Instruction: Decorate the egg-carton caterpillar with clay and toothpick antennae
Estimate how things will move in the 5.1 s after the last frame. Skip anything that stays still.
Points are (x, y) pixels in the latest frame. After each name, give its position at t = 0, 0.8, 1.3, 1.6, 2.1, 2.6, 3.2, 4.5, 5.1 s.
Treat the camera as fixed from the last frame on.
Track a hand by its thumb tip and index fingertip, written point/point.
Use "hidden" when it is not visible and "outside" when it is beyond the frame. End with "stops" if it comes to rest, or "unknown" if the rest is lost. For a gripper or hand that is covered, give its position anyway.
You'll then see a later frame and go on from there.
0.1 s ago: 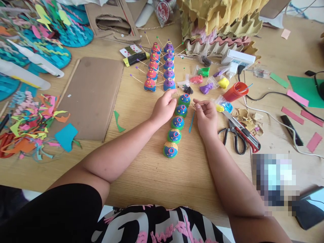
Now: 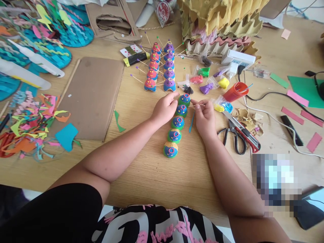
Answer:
green and blue egg-carton caterpillar: (178, 124) (176, 130) stops
toothpick with black clay tip: (179, 92) (177, 98) stops
left hand: (175, 101)/(180, 93) (174, 103)/(182, 101) stops

